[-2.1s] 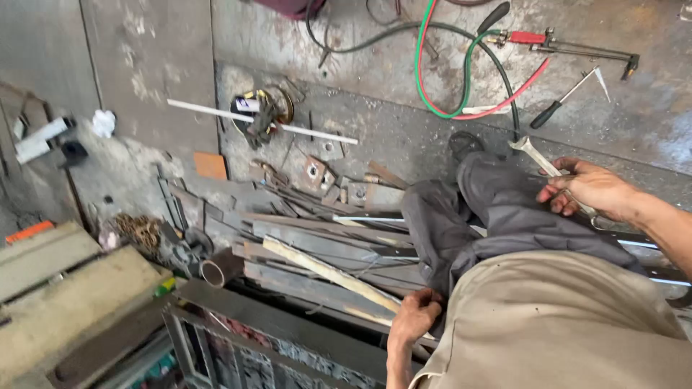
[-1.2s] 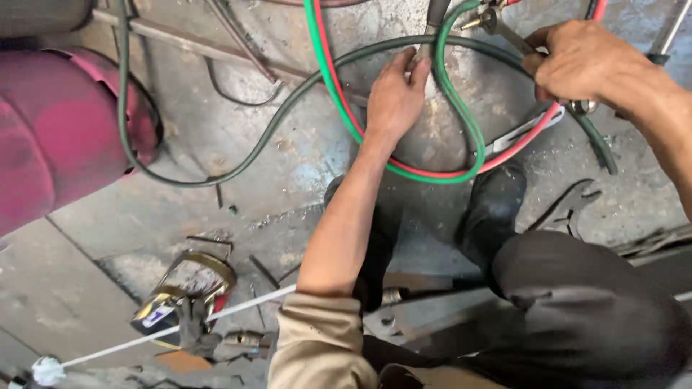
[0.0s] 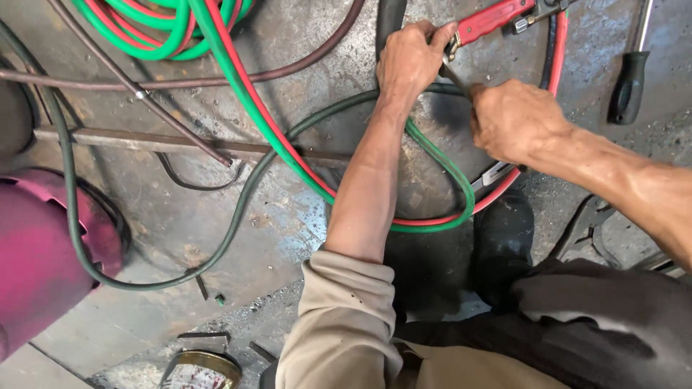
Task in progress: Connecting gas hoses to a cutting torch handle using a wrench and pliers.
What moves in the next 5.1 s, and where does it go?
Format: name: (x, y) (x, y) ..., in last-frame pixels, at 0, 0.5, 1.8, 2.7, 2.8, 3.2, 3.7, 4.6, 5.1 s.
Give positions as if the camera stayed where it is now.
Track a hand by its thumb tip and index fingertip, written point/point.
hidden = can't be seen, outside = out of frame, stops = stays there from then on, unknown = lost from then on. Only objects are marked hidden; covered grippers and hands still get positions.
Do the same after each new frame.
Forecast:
silver combination wrench: (463, 86) (453, 93) (440, 182) (460, 240) (457, 241) (458, 246) (453, 249) (457, 244) (458, 241)
red-handled cutting torch: (517, 9) outside hidden (629, 78) (587, 93) (461, 134) (460, 156) hidden hidden
green and red twin gas hose: (297, 162) (307, 140) (316, 119) (307, 122) (307, 121) (309, 128) (317, 128) stops
left hand: (454, 30)/(435, 42) (489, 26)/(458, 4) (407, 138)/(397, 153) (349, 172)/(358, 178) (348, 179)/(358, 181) (361, 203)/(368, 196) (376, 196)/(369, 211) (325, 185)/(347, 193) (293, 178)/(327, 190)
right hand: (480, 121)/(483, 108) (471, 124)/(471, 102) (472, 195)/(457, 173) (461, 260)/(436, 249) (461, 261)/(441, 252) (472, 276)/(450, 262) (461, 277)/(444, 265) (475, 277)/(453, 255) (479, 277)/(453, 255)

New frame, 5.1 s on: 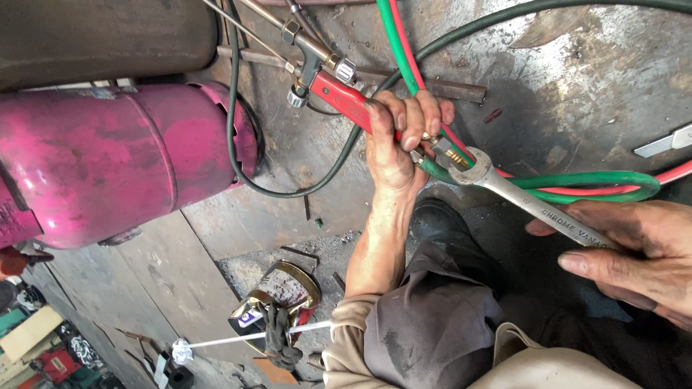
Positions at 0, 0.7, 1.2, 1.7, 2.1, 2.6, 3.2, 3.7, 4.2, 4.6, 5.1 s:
silver combination wrench: (557, 218) (565, 215) (568, 210) (532, 216) (551, 208) (580, 201) (565, 192) (659, 140) outside outside hidden
red-handled cutting torch: (320, 82) (332, 108) (348, 103) (344, 84) (382, 67) (404, 115) (413, 81) (342, 89) (310, 124) (310, 149) (324, 153)
green and red twin gas hose: (409, 65) (405, 77) (397, 66) (401, 66) (545, 177) (495, 209) (482, 197) (456, 159) (420, 85) (429, 81) (410, 67)
left hand: (365, 109)/(400, 128) (401, 146)/(420, 146) (420, 141)/(437, 142) (412, 98)/(432, 132) (428, 106)/(440, 140) (450, 122)/(468, 144) (461, 99)/(472, 122) (386, 96)/(417, 114) (361, 126)/(387, 113) (372, 155)/(390, 133) (398, 147)/(398, 100)
right hand: (569, 265)/(546, 233) (581, 258)/(557, 228) (574, 238)/(552, 223) (523, 241)/(518, 231) (542, 229)/(530, 213) (592, 230)/(575, 211) (557, 212)/(556, 202) (662, 193)/(658, 167) outside outside unknown

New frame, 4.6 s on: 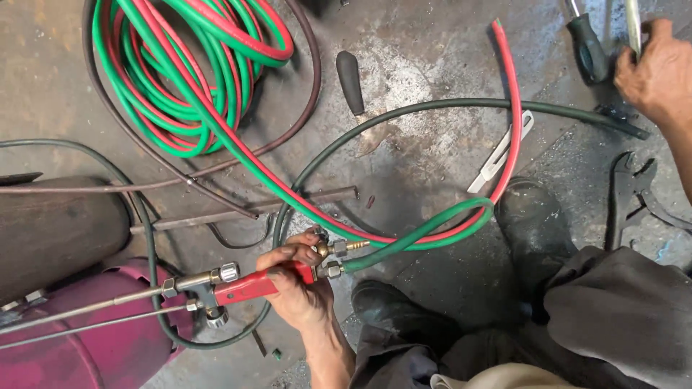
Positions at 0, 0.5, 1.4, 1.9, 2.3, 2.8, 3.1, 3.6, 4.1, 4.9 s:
red-handled cutting torch: (220, 294) (236, 290) (256, 256) (202, 313) (191, 324) (195, 328) (214, 285) (215, 280) (224, 308) (259, 241)
green and red twin gas hose: (303, 205) (284, 201) (288, 202) (302, 215) (311, 220) (317, 218) (294, 204) (271, 193) (295, 215) (269, 192)
left hand: (275, 279)/(289, 252) (295, 264)/(288, 223) (223, 266)/(250, 238) (184, 355)/(231, 306) (163, 364)/(224, 309) (230, 341)/(242, 343) (221, 335)/(251, 316) (210, 270)/(252, 252) (217, 307)/(273, 298) (227, 248)/(267, 232)

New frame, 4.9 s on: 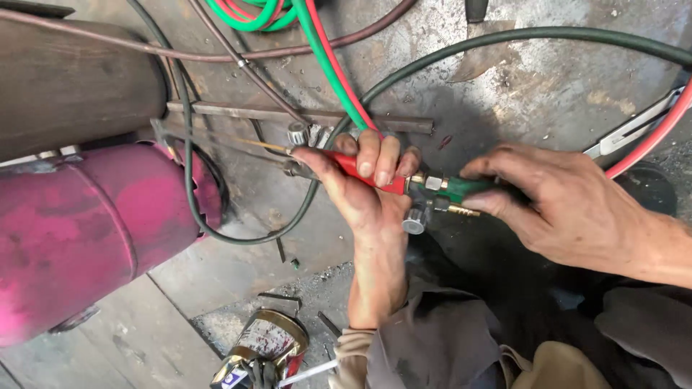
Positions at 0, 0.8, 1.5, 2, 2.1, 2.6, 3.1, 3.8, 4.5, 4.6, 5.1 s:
red-handled cutting torch: (330, 159) (307, 245) (296, 144) (284, 200) (279, 214) (298, 280) (290, 131) (272, 174) (288, 155) (280, 120) (259, 187)
green and red twin gas hose: (351, 103) (380, 143) (330, 82) (360, 96) (359, 101) (363, 117) (334, 62) (350, 104) (342, 99) (322, 68) (353, 97)
left hand: (290, 160)/(343, 150) (307, 275)/(377, 272) (320, 170)/(378, 110) (267, 191)/(335, 146) (269, 199)/(335, 169) (327, 264)/(390, 249) (291, 172)/(369, 132) (259, 212)/(342, 187) (280, 257)/(348, 214) (271, 230)/(353, 136) (257, 174)/(340, 193)
right hand: (472, 202)/(469, 171) (479, 215)/(465, 218) (480, 199)/(468, 185) (465, 193)/(463, 162) (465, 187)/(460, 164) (476, 194)/(471, 213) (472, 179)/(470, 190) (476, 193)/(467, 195) (473, 193)/(450, 192) (478, 172)/(463, 160) (468, 196)/(463, 172)

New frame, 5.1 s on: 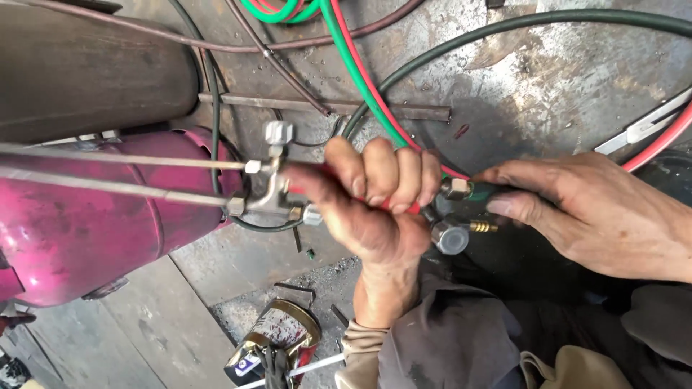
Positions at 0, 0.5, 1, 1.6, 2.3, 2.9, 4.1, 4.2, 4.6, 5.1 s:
red-handled cutting torch: (285, 186) (267, 172) (282, 192) (268, 191) (296, 205) (289, 231) (318, 151) (316, 165) (294, 201) (308, 188)
green and red twin gas hose: (376, 103) (389, 118) (372, 101) (377, 106) (373, 97) (367, 72) (350, 78) (357, 93) (378, 110) (381, 122)
left hand: (284, 173)/(361, 194) (252, 196)/(342, 206) (338, 188)/(336, 146) (347, 166)/(307, 145) (265, 221)/(325, 203) (254, 269)/(345, 256) (275, 183)/(346, 121) (283, 167)/(342, 151) (286, 185)/(354, 195) (339, 203)/(367, 205)
right hand: (489, 204)/(485, 179) (492, 223)/(495, 239) (504, 173)/(497, 147) (501, 204)/(486, 174) (478, 187)/(490, 155) (469, 198)/(462, 170) (498, 166)/(492, 143) (486, 180)/(476, 160) (482, 194)/(479, 171) (489, 214)/(477, 215)

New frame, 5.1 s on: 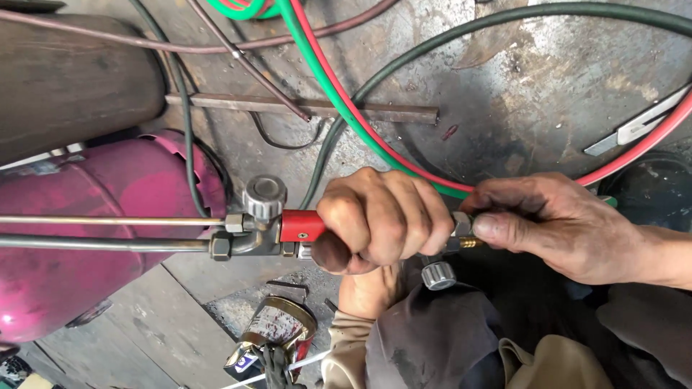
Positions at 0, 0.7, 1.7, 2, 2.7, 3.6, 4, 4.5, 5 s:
red-handled cutting torch: (287, 226) (292, 204) (276, 186) (284, 185) (293, 176) (286, 174) (287, 175) (292, 170) (301, 160)
green and red twin gas hose: (365, 130) (346, 114) (361, 129) (363, 132) (353, 122) (349, 120) (349, 119) (344, 112) (342, 109)
left hand: (320, 244)/(352, 235) (270, 183)/(334, 200) (273, 169)/(325, 184) (281, 165)/(330, 183) (294, 159)/(338, 180) (290, 158)/(335, 179) (291, 156)/(335, 178) (297, 152)/(341, 175) (306, 141)/(347, 168)
right hand: (480, 225)/(469, 222) (476, 194)/(470, 160) (457, 219)/(449, 191) (458, 225)/(451, 195) (465, 223)/(467, 199) (474, 224)/(461, 200) (472, 214)/(463, 193) (471, 208)/(461, 202) (469, 200)/(465, 200)

